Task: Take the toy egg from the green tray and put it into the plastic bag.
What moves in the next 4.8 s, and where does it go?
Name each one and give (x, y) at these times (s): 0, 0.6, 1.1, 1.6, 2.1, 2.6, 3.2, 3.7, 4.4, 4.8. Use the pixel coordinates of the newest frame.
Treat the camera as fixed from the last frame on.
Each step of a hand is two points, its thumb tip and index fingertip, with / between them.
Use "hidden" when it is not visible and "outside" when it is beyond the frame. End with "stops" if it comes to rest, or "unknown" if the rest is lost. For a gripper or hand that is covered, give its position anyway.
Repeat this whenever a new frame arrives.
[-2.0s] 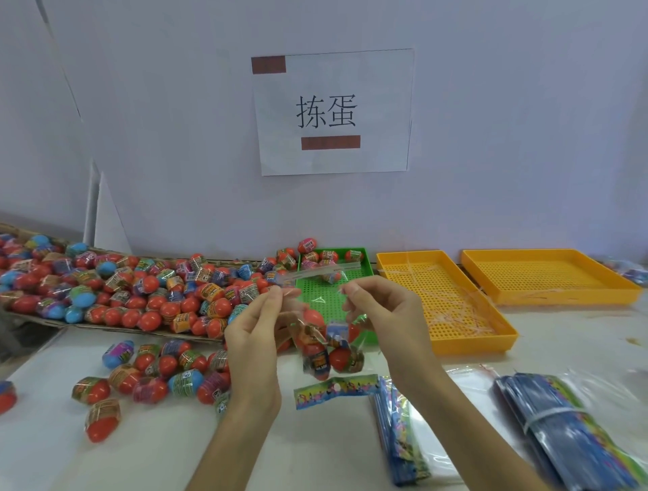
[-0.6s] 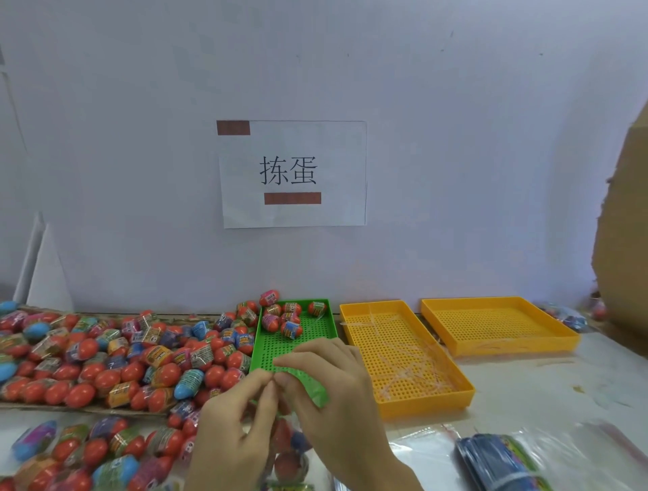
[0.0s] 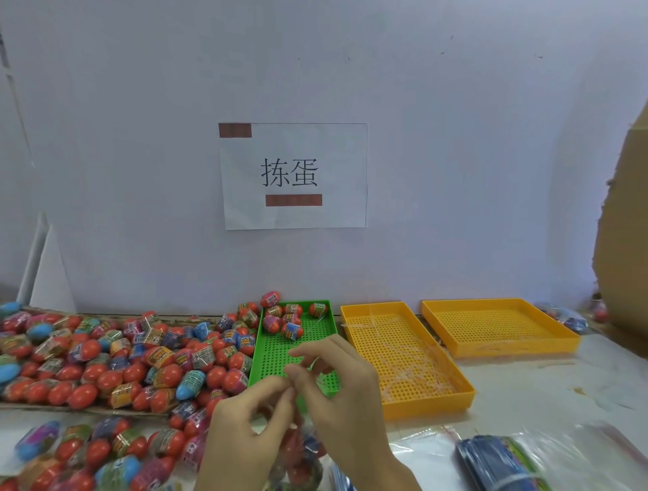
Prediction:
clear plastic bag filled with toy eggs: (301, 453) (282, 454) (276, 456) (260, 463) (266, 462) (267, 475) (275, 456) (253, 423) (241, 423) (244, 422)
thin clear adhesive backing strip: hidden hidden hidden hidden hidden hidden (311, 370) (344, 333) (447, 343) hidden
left hand: (290, 392)/(309, 393) (275, 381)/(289, 376) (273, 381)/(284, 369) (273, 387)/(286, 383) (272, 391)/(296, 385) (280, 398)/(291, 386) (273, 384)/(286, 381) (220, 359)/(230, 351) (205, 355)/(215, 350) (205, 355)/(212, 352)
right hand: (289, 364)/(288, 355) (287, 375)/(287, 366) (283, 372)/(284, 364) (282, 376)/(283, 373) (279, 379)/(278, 373) (289, 386)/(289, 395) (332, 356)/(335, 365) (383, 317)/(376, 321) (435, 343)/(441, 351) (254, 408)/(271, 391)

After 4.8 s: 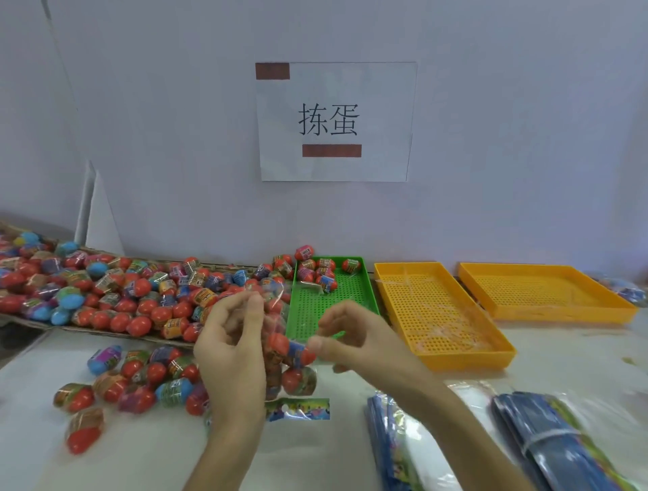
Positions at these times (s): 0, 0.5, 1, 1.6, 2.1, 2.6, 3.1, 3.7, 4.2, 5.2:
clear plastic bag filled with toy eggs: (289, 356) (327, 343) (327, 347) (334, 339) (338, 343) (336, 343) (340, 338) (332, 364) (330, 345) (322, 338)
left hand: (251, 293)/(258, 291) (318, 310)/(324, 308) (320, 325)/(319, 305) (300, 304)/(305, 304) (305, 311)/(312, 311) (299, 306)/(305, 312) (308, 305)/(309, 302) (319, 330)/(319, 331) (319, 322)/(314, 304) (311, 320)/(304, 307)
right hand: (300, 343)/(313, 332) (345, 313)/(351, 321) (322, 333)/(331, 317) (358, 304)/(350, 307) (364, 302)/(353, 307) (362, 304)/(354, 305) (367, 304)/(359, 307) (326, 343)/(328, 327) (332, 326)/(347, 319) (340, 335)/(346, 326)

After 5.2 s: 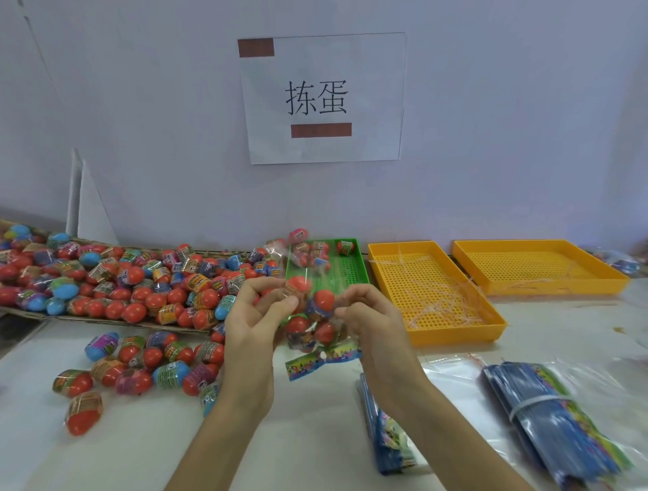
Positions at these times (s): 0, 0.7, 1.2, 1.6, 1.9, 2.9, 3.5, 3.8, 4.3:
clear plastic bag filled with toy eggs: (312, 316) (312, 335) (331, 324) (326, 323) (325, 322) (322, 326) (329, 332) (324, 329) (318, 332)
left hand: (300, 299)/(293, 286) (287, 290)/(290, 296) (302, 296)/(307, 283) (294, 295)/(299, 286) (292, 294)/(299, 289) (288, 295)/(298, 277) (290, 297)/(304, 304) (281, 302)/(292, 310) (279, 306)/(291, 314)
right hand: (330, 313)/(336, 304) (331, 295)/(330, 294) (356, 282)/(351, 281) (350, 285)/(349, 287) (336, 288)/(337, 290) (346, 293)/(330, 280) (350, 285)/(344, 291) (349, 284)/(332, 276) (343, 291)/(328, 295)

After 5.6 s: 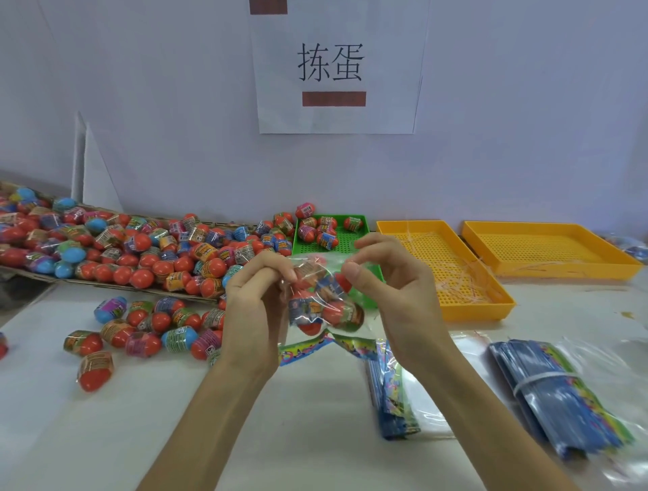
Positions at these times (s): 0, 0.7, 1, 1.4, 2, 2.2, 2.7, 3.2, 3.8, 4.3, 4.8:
clear plastic bag filled with toy eggs: (324, 302) (295, 320) (291, 315) (302, 311) (336, 292) (340, 289) (338, 299) (328, 317) (339, 289) (341, 294) (350, 297)
left hand: (284, 274)/(298, 281) (292, 274)/(291, 283) (288, 273)/(290, 280) (261, 275)/(268, 291) (315, 260)/(317, 268) (312, 267)/(318, 258) (334, 273)/(330, 243) (334, 287)/(342, 271) (310, 271)/(324, 261) (316, 274)/(322, 271) (322, 272)/(323, 282)
right hand: (343, 268)/(352, 267) (326, 294)/(322, 287) (325, 298)/(321, 291) (305, 283)/(305, 295) (359, 247)/(322, 258) (362, 249)/(328, 255) (331, 266)/(321, 274) (327, 267)/(305, 292) (358, 256)/(342, 254) (355, 252)/(344, 262) (362, 258)/(361, 256)

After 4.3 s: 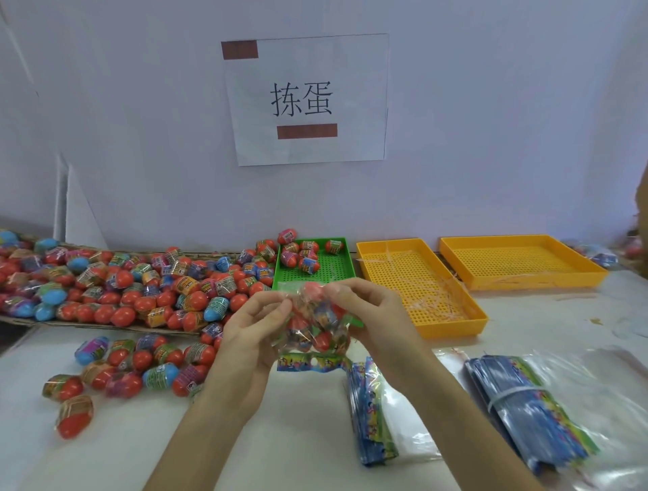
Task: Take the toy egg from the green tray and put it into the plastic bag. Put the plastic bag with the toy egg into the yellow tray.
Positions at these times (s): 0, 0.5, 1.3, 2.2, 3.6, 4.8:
clear plastic bag filled with toy eggs: (315, 324) (323, 326) (316, 330) (616, 231) stops
empty clear bag with colorful header: (413, 408) (413, 408) (413, 408) (413, 408) (317, 288) (305, 292)
left hand: (290, 305)/(296, 301) (295, 303)/(298, 312) (274, 291)/(289, 297) (270, 300)/(286, 308) (329, 329)/(330, 318) (311, 319)/(312, 312)
right hand: (327, 282)/(318, 291) (335, 287)/(333, 285) (327, 299)/(325, 293) (417, 257)/(406, 261) (346, 267)/(352, 264) (343, 280)/(342, 287)

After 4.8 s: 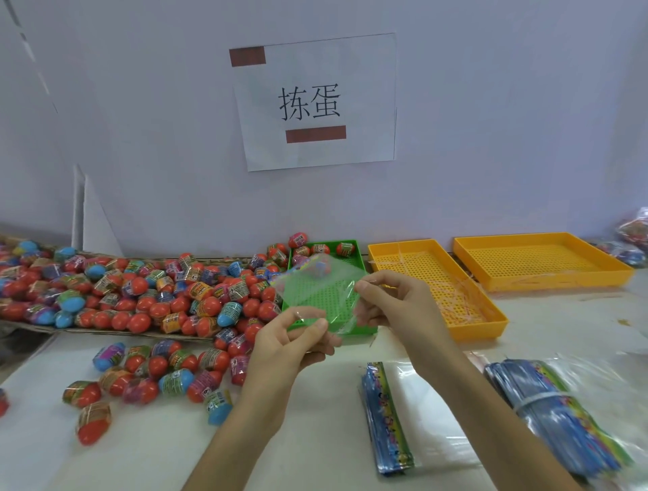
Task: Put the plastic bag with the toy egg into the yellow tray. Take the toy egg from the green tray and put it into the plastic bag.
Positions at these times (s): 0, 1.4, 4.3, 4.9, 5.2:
empty clear bag with colorful header: (319, 297) (319, 325) (223, 307) (209, 311) (220, 314)
handful of colorful toy eggs: (163, 368) (163, 368) (302, 366) (328, 357) (319, 359)
left hand: (324, 323)/(326, 316) (287, 287)/(296, 326) (199, 285)/(226, 267) (201, 303)/(214, 282) (210, 302)/(225, 283)
right hand: (357, 283)/(356, 290) (358, 292)/(344, 303) (263, 403)/(258, 371) (294, 285)/(303, 250) (271, 389)/(293, 334)

